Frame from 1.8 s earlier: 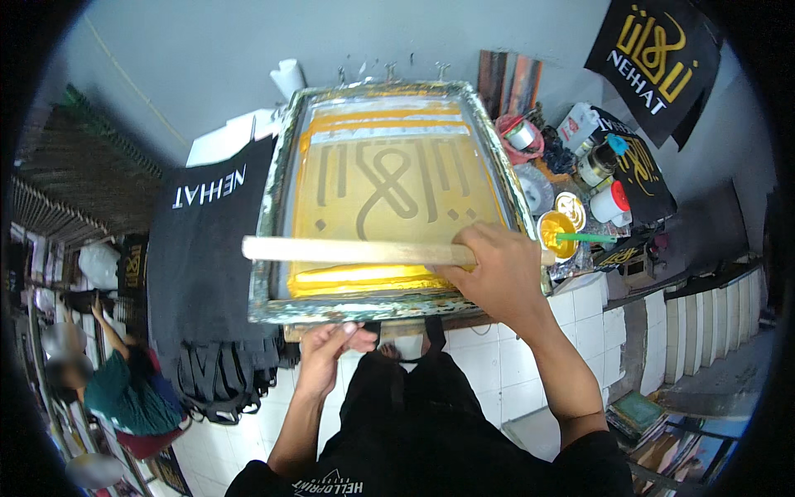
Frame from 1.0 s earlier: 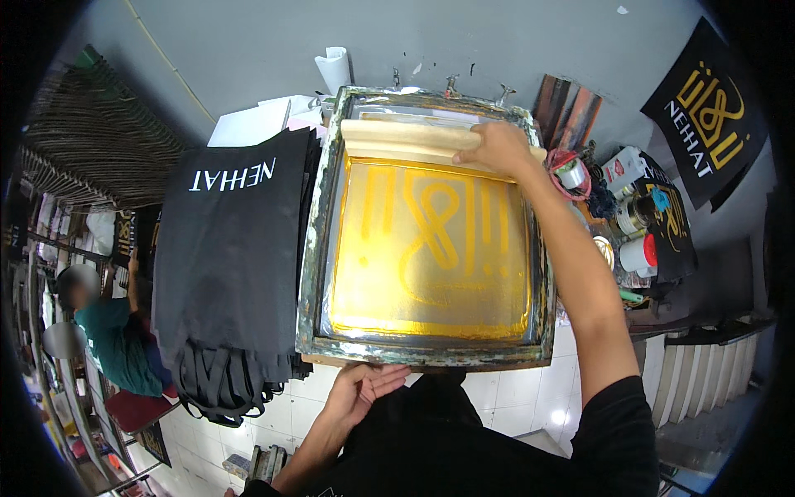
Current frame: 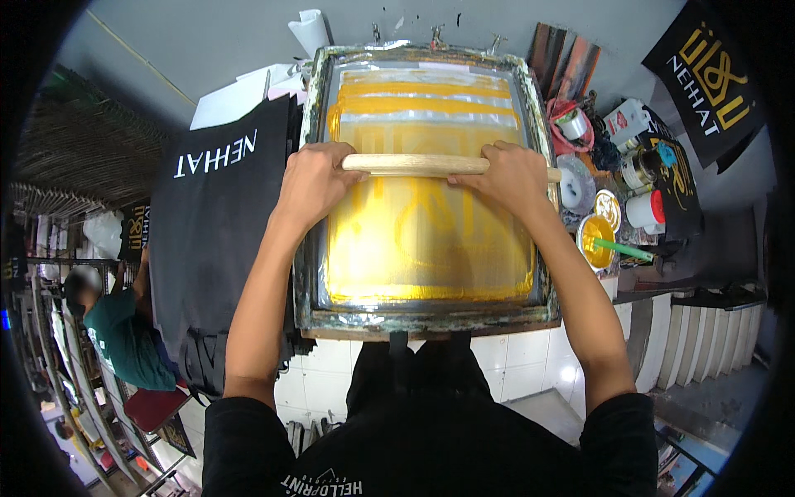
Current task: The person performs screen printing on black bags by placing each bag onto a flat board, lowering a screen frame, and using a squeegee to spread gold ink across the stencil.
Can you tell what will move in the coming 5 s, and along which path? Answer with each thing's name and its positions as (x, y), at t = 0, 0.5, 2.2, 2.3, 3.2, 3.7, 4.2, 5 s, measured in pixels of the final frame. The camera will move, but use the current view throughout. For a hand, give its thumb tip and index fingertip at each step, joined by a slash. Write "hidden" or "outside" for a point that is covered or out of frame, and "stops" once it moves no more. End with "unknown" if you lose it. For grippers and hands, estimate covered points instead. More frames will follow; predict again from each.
wooden squeegee: (432, 165) (430, 297) hidden hidden hidden hidden hidden outside
hinged screen printing frame: (426, 190) (426, 190) hidden outside outside hidden hidden (453, 63)
black NEHHAT tote bag: (215, 226) (215, 226) (215, 226) (264, 197) (422, 218) (436, 200) (432, 196) (519, 231)
left hand: (362, 175)/(352, 159) (355, 314)/(346, 281) (284, 240)/(263, 237) (293, 242)/(271, 238) (533, 285)/(532, 236) (521, 138)/(479, 86) (521, 130)/(473, 81) (409, 163)/(425, 117)
right hand: (453, 182)/(489, 164) (473, 303)/(492, 291) unknown

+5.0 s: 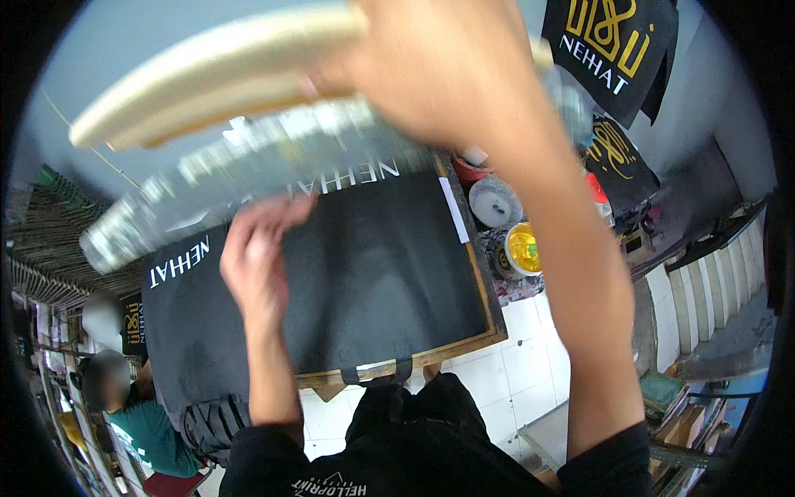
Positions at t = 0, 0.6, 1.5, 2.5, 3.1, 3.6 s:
wooden squeegee: (304, 60) (371, 337) (338, 173) (363, 338) (285, 248) hidden
hinged screen printing frame: (329, 143) (360, 237) (359, 246) (359, 246) (323, 204) (307, 74)
black NEHHAT tote bag: (373, 261) (373, 261) (373, 261) (373, 261) (373, 261) (291, 281)
left hand: (267, 236)/(281, 202) (347, 379)/(357, 372) (290, 237)/(280, 215) (301, 356)/(295, 345) (201, 346)/(140, 315) (201, 320)/(205, 320)
right hand: (341, 76)/(392, 50) (399, 338)/(416, 318) (349, 187)/(378, 163) (406, 338)/(417, 322) (406, 231)/(403, 205) outside

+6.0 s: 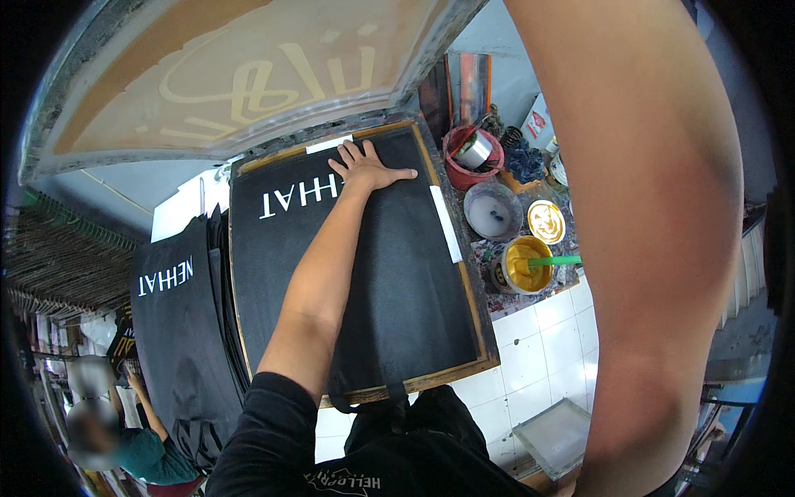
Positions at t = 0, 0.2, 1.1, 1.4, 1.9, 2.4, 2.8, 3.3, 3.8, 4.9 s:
wooden squeegee: hidden hidden (352, 354) (344, 331) (311, 169) (318, 203) (325, 266) (346, 368) (275, 349) hidden
hinged screen printing frame: hidden (244, 85) (338, 257) (337, 259) (338, 262) (338, 262) (338, 262) (338, 262) (305, 237) (303, 62)
black NEHHAT tote bag: (354, 267) (178, 339) stops
black NEHHAT tote bag: (184, 329) (184, 329) (184, 329) (184, 329) (184, 329) (184, 329) (184, 329) (184, 329) (184, 329) (217, 305)
left hand: (416, 176)/(363, 141) (398, 142)/(359, 123) (329, 402)/(342, 391) (331, 408)/(344, 397) (324, 409)/(352, 410) (261, 227)/(255, 214) (267, 290)/(260, 276) (293, 396)/(271, 364) (211, 397)/(133, 383) (228, 340)/(217, 341)

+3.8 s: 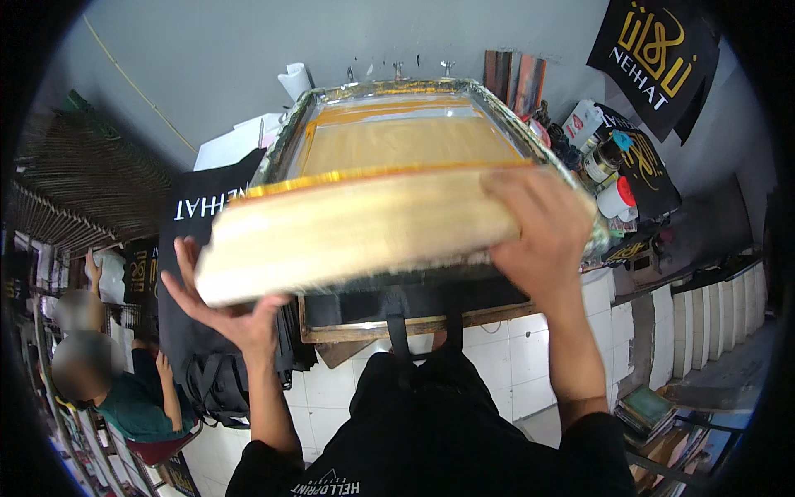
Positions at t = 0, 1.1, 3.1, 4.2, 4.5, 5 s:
wooden squeegee: (397, 224) hidden hidden hidden (432, 144) (424, 259)
hinged screen printing frame: (400, 162) (414, 27) hidden hidden (406, 172) (404, 198)
black NEHHAT tote bag: (193, 248) (260, 238) (408, 227) (419, 292) stops
left hand: (278, 296)/(172, 278) (272, 270)/(258, 271) (478, 156)/(439, 117) (451, 90)/(428, 76) (321, 280)/(352, 288) (376, 332)/(384, 327)
right hand: (502, 219)/(493, 185) outside unknown

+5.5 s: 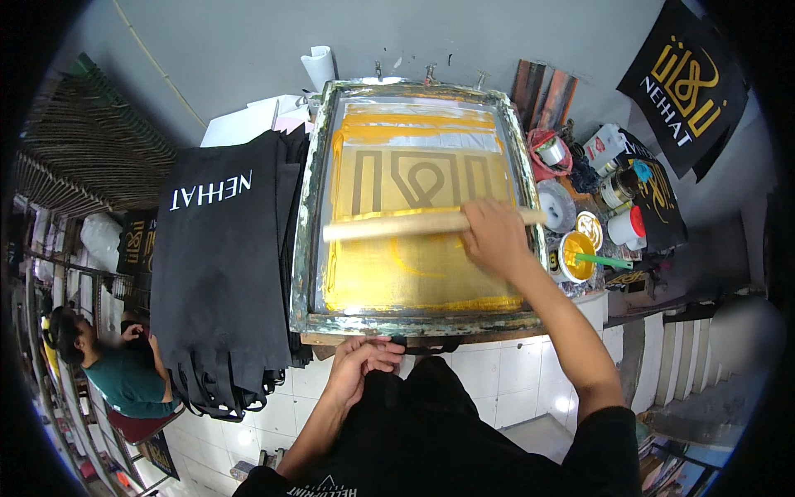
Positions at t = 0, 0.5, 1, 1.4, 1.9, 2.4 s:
wooden squeegee: (435, 224) (423, 117) (425, 140) (423, 212) (423, 309) (432, 144)
hinged screen printing frame: (419, 205) (418, 209) (418, 209) (418, 209) (418, 209) (413, 165)
left hand: (378, 348)/(388, 339) (366, 307)/(378, 304) (365, 146)/(356, 135) (359, 219)/(352, 204) (353, 332)/(323, 283) (275, 264)/(174, 224)
right hand: (469, 228)/(470, 215) (445, 127)/(451, 108) (439, 160)/(472, 146) (449, 228)/(479, 211) (472, 315)/(481, 304) (561, 185)/(581, 163)

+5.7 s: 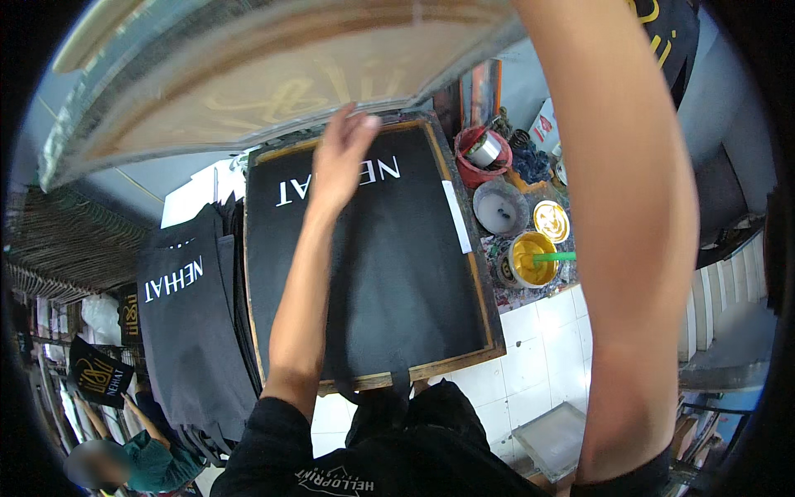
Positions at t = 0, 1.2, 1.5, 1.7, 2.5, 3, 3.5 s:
wooden squeegee: (106, 27) (349, 275) (334, 173) (334, 157) (341, 247) (361, 353) (305, 314)
hinged screen printing frame: (280, 75) (357, 243) (358, 247) (355, 250) (355, 250) (355, 250) (331, 219)
left hand: (372, 122)/(355, 108) (335, 392)/(349, 383) (328, 395)/(350, 385) (320, 377)/(341, 375) (284, 269)/(276, 255) (302, 379)/(290, 356) (232, 376)/(128, 356)
right hand: outside (385, 281)/(393, 263) (359, 181)/(372, 152) (351, 167)/(370, 139) (365, 255)/(395, 230) (410, 354)/(414, 337) (424, 299)/(410, 278)

